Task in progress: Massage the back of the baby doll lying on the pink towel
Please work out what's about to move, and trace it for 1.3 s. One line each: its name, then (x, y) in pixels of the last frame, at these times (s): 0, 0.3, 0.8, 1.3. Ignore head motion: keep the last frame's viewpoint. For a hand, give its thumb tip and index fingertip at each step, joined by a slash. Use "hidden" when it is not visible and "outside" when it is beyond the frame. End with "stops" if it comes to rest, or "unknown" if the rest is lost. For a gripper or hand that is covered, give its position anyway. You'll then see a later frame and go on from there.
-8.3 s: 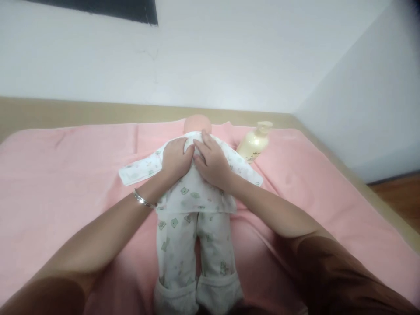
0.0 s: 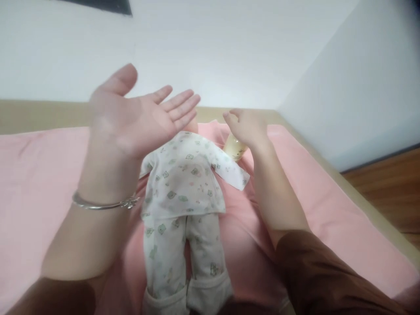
left hand: (140, 90)/(172, 91) (81, 64)/(136, 86) (83, 71)/(133, 85) (91, 75)/(138, 86)

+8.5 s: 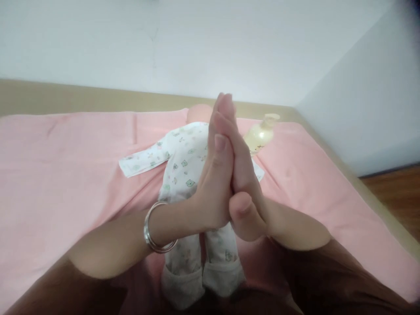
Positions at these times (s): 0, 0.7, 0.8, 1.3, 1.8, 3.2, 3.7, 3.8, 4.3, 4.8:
baby doll in white patterned pajamas: (192, 184) (200, 185) stops
left hand: (220, 136)/(237, 101) (195, 110)/(205, 115) (200, 114)/(207, 120) (200, 137)/(204, 128) (190, 138)/(196, 132) (187, 139)/(193, 133) stops
right hand: (228, 196)/(208, 104) (205, 139)/(188, 132) (207, 143)/(189, 138) (204, 140)/(195, 128) (195, 153)/(193, 138) (192, 159)/(191, 141) (201, 143)/(202, 127) (197, 151)/(198, 135) (187, 164)/(185, 141) (195, 150)/(190, 136)

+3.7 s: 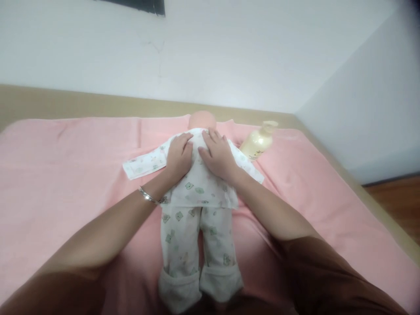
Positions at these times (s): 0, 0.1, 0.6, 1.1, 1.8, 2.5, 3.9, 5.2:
left hand: (190, 143)/(195, 136) (189, 143)/(194, 137) (186, 141)/(192, 137) (188, 142)/(194, 137) (189, 144)/(194, 137) (189, 142)/(189, 132) (191, 144)/(189, 135) (200, 152)/(199, 139)
right hand: (202, 147)/(204, 133) (198, 155)/(199, 140) (188, 167)/(187, 146) (196, 155)/(192, 141) (197, 152)/(198, 136) (195, 154)/(192, 141) (194, 165)/(191, 147) (206, 147)/(202, 135)

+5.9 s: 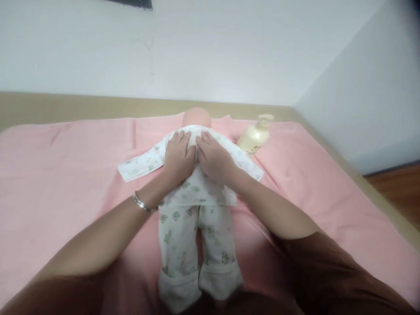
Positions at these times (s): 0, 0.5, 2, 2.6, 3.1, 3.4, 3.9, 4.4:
left hand: (192, 146)/(190, 134) (193, 148)/(192, 135) (188, 143)/(188, 135) (188, 142)/(188, 134) (187, 142)/(191, 137) (186, 142)/(192, 140) (186, 142)/(191, 137) (186, 142)/(191, 144)
right hand: (199, 150)/(196, 139) (199, 146)/(200, 130) (196, 154)/(198, 142) (200, 140)/(197, 134) (198, 144)/(193, 128) (196, 150)/(188, 140) (202, 142)/(194, 130) (194, 156)/(185, 144)

